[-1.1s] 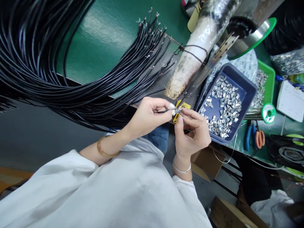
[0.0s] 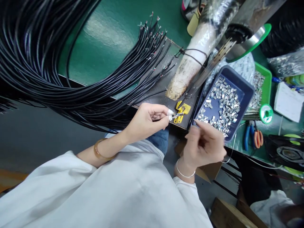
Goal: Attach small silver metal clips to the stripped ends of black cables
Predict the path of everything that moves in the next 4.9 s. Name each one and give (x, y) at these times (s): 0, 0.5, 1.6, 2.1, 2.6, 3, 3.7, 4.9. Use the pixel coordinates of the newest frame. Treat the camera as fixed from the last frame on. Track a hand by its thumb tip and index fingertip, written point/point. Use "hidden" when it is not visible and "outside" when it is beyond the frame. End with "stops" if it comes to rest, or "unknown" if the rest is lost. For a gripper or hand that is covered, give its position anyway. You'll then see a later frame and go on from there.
black cable: (159, 118) (156, 122) (161, 111) (161, 113) (139, 114) hidden hidden hidden
small silver metal clip: hidden hidden hidden hidden hidden hidden (191, 121) (178, 121)
thin silver solder wire: (227, 161) (222, 166) (227, 162) (227, 161) (221, 104) (227, 164) (227, 172) (229, 169)
left hand: (172, 121)/(173, 124) (170, 124)/(173, 124) (178, 112)/(173, 115) (174, 113)/(172, 118) (153, 114)/(153, 108) (134, 79)/(128, 77) (181, 128)/(178, 126) (171, 122)/(178, 123)
right hand: (187, 124)/(192, 120) (173, 124)/(174, 123) (179, 115)/(181, 118) (178, 119)/(180, 122) (219, 119)/(221, 121) (213, 109)/(212, 111) (195, 124)/(198, 129) (180, 124)/(178, 122)

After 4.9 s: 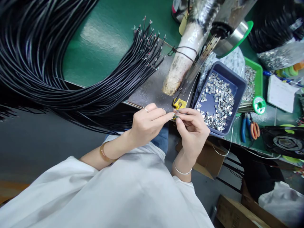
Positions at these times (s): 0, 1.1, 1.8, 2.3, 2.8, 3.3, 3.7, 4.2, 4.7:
black cable: (167, 117) (157, 112) (160, 106) (159, 106) (160, 107) (159, 108) (160, 107) (160, 110) (158, 114)
small silver metal clip: (175, 116) (174, 110) (175, 104) (175, 104) (175, 105) (175, 106) (176, 105) (176, 109) (176, 110)
thin silver solder wire: (225, 155) (217, 155) (221, 152) (220, 148) (221, 148) (222, 150) (222, 149) (222, 148) (220, 151)
left hand: (168, 117)/(175, 117) (171, 113)/(170, 115) (173, 106)/(173, 106) (172, 109)/(172, 109) (172, 109)/(172, 109) (172, 111)/(171, 113) (171, 108)/(172, 111) (173, 112)/(171, 113) (168, 115)/(172, 116)
right hand: (177, 118)/(175, 117) (179, 116)/(179, 117) (175, 111)/(175, 112) (175, 111)/(176, 110) (175, 112)/(176, 112) (175, 112)/(176, 112) (175, 110)/(175, 109) (176, 113)/(178, 114) (174, 117)/(177, 116)

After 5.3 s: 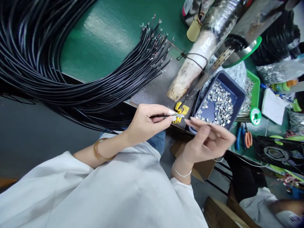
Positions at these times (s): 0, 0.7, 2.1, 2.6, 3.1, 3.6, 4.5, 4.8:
black cable: (161, 116) (163, 110) (162, 112) (162, 117) hidden hidden hidden hidden
black cable: hidden hidden hidden hidden hidden (135, 113) (152, 120) (158, 114)
small silver metal clip: hidden hidden hidden hidden hidden hidden (205, 122) (185, 118)
thin silver solder wire: (220, 161) (223, 158) (226, 161) (227, 162) (236, 142) (219, 95) (221, 139) (222, 166)
left hand: (173, 117)/(176, 118) (175, 113)/(176, 114) (176, 115)/(173, 115) (176, 120)/(171, 122) (153, 87)/(150, 80) (160, 118)/(160, 116) (170, 128)/(165, 124) (172, 120)/(167, 118)
right hand: (204, 125)/(211, 123) (178, 114)/(179, 115) (178, 118)/(180, 120) (182, 118)/(184, 120) (240, 149)/(231, 146) (211, 123)/(213, 126) (210, 122)/(215, 130) (185, 122)/(186, 123)

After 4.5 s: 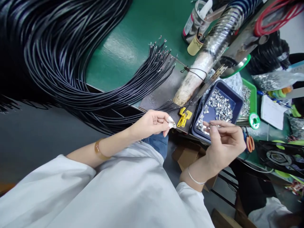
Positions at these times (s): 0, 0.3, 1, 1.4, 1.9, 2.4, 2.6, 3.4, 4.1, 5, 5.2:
black cable: (161, 123) (165, 118) (167, 122) stops
small silver metal clip: (207, 125) (190, 121) (182, 121) (181, 122) (201, 122) (186, 122) (185, 125) (202, 121) (184, 120) (186, 120) (186, 120)
thin silver solder wire: (222, 140) (225, 162) (229, 163) (227, 162) (228, 161) (226, 160) (227, 161) (226, 160) stops
left hand: (177, 129)/(172, 127) (178, 122)/(174, 121) (181, 124)/(172, 133) (180, 125)/(173, 131) (177, 122)/(173, 129) (179, 123)/(178, 122) (179, 123)/(177, 124) (178, 124)/(176, 125) (178, 123)/(174, 127) (180, 125)/(177, 127) (181, 125)/(176, 128)
right hand: (212, 124)/(216, 132) (190, 125)/(191, 125) (182, 125)/(182, 122) (182, 127)/(181, 123) (198, 126)/(196, 127) (187, 128)/(189, 128) (189, 127)/(190, 127) (201, 127)/(201, 125) (185, 126)/(185, 125) (187, 127)/(186, 126) (188, 125)/(188, 123)

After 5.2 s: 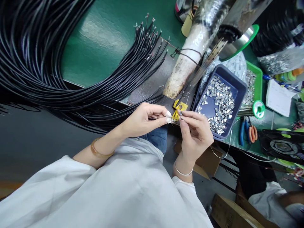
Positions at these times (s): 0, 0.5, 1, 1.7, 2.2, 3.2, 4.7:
black cable: (155, 118) (154, 119) (156, 116) (158, 112) stops
small silver metal clip: (180, 114) (173, 118) (179, 115) (175, 111) (176, 107) stops
left hand: (173, 121)/(169, 124) (171, 124)/(169, 125) (171, 120)/(169, 120) (172, 115)/(171, 116) (174, 111)/(174, 110) (171, 114)/(168, 116) (174, 112)/(171, 113)
right hand: (182, 120)/(181, 118) (174, 122)/(172, 119) (178, 124)/(181, 122) (175, 118)/(176, 118) (175, 113)/(176, 112) (196, 123)/(206, 120) (177, 116)/(178, 117)

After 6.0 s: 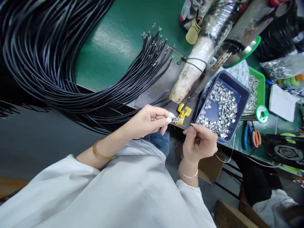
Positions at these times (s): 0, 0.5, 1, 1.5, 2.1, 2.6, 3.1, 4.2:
black cable: (161, 119) (162, 121) (166, 115) (166, 113) (166, 113) (166, 114) (166, 115) (113, 46)
small silver metal clip: (177, 120) (179, 119) (182, 114) (182, 113) (183, 113) (182, 113) (182, 114) (107, 3)
thin silver solder wire: (227, 162) (223, 160) (227, 159) (228, 156) (229, 157) (229, 160) (230, 161) (228, 164)
left hand: (176, 124)/(174, 125) (175, 123)/(176, 125) (177, 115)/(179, 118) (178, 113)/(179, 116) (178, 113)/(179, 116) (177, 114)/(176, 118) (176, 115)/(175, 119) (123, 59)/(114, 65)
right hand: (183, 126)/(186, 123) (196, 125)/(199, 122) (182, 120)/(183, 121) (182, 118)/(184, 120) (181, 120)/(183, 124) (182, 119)/(182, 120) (180, 121)/(181, 123) (208, 110)/(210, 113)

